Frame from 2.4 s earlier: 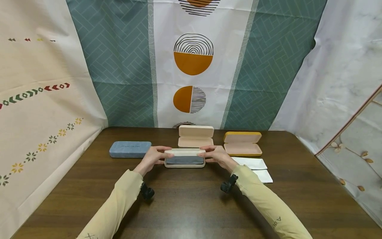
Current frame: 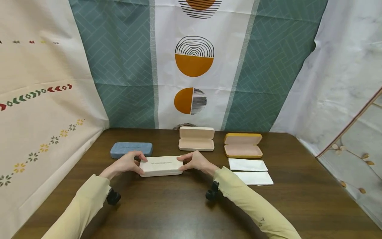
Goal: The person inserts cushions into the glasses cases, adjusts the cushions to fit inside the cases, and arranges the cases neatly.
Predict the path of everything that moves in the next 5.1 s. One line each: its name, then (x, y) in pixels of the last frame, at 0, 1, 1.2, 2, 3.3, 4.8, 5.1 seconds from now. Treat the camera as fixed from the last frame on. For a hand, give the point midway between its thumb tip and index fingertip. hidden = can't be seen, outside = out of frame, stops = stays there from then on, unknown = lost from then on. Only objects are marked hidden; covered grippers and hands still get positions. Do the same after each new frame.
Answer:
pale pinkish-white glasses case: (161, 166) (124, 171) stops
folded white tissue cushion: (254, 178) (254, 178) (254, 178) (254, 178) (254, 178) (255, 172) (255, 167)
left hand: (143, 168) (103, 171) (102, 171) (125, 152) (230, 171) (232, 174) (233, 169)
right hand: (176, 165) (139, 171) (138, 171) (174, 152) (259, 168) (264, 174) (264, 170)

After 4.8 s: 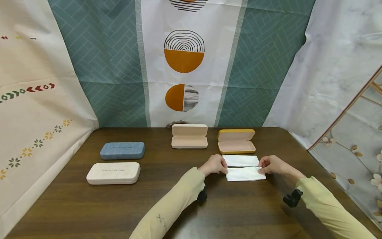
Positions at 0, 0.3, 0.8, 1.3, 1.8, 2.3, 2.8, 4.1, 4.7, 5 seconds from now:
folded white tissue cushion: (245, 174) (245, 170) (237, 158) (216, 146) (194, 135) (190, 138) (189, 140) (190, 142) stops
left hand: (225, 172) (226, 167) (219, 154) (201, 149) (179, 136) (175, 139) (175, 141) (175, 142) (175, 141) (171, 134)
right hand: (258, 170) (257, 166) (252, 153) (230, 140) (207, 133) (202, 138) (201, 140) (201, 141) (201, 141) (203, 135)

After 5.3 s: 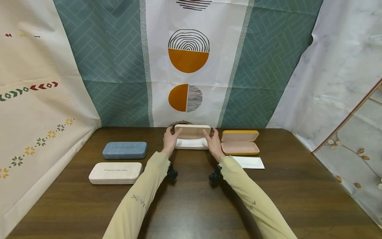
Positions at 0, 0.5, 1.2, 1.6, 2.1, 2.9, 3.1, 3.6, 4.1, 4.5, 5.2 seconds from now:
left hand: (175, 128) (176, 127) (175, 129) (176, 131) (175, 132) (175, 133) stops
right hand: (207, 129) (206, 129) (206, 131) (206, 133) (206, 133) (205, 133) (205, 134) (205, 135) stops

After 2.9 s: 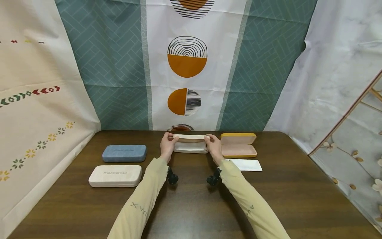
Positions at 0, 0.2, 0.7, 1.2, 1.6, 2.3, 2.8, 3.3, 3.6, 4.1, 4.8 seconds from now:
cream glasses case with pink lining: (190, 143) (191, 144) (191, 144) (191, 145) (191, 145) (191, 145) (190, 145) (190, 146) (189, 149) (187, 152) (187, 152)
left hand: (174, 136) (174, 136) (174, 138) (174, 138) (174, 138) (174, 139) (175, 142) (175, 146) (172, 149) (170, 152) (160, 137)
right hand: (204, 136) (204, 137) (204, 138) (204, 139) (204, 138) (204, 140) (203, 143) (202, 146) (201, 148) (199, 150) (206, 143)

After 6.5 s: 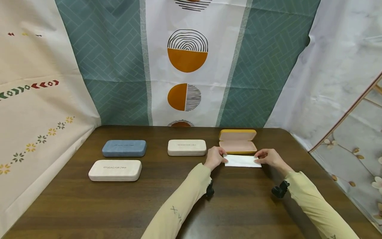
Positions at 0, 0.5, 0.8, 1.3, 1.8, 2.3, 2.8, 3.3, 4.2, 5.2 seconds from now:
folded white tissue cushion: (242, 161) (242, 161) (242, 161) (243, 163) (242, 157) (239, 151) (238, 145) (238, 143) (238, 145) (236, 150)
left hand: (226, 159) (226, 161) (226, 160) (228, 163) (225, 153) (224, 147) stops
right hand: (254, 160) (253, 161) (252, 161) (252, 161) (252, 155) (251, 149) (250, 144) (250, 144) (247, 146) (253, 133)

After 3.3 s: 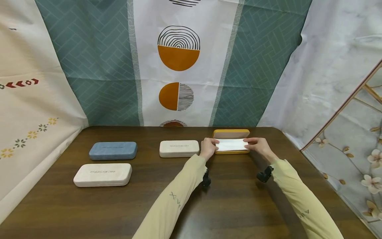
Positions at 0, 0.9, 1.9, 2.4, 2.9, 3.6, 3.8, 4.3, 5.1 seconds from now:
yellow glasses case: (232, 139) (232, 139) (231, 141) (229, 144) (230, 146) (230, 148) stops
right hand: (243, 143) (241, 146) (246, 133) (244, 133) (243, 135) (244, 140) (244, 141) (245, 144) (245, 146)

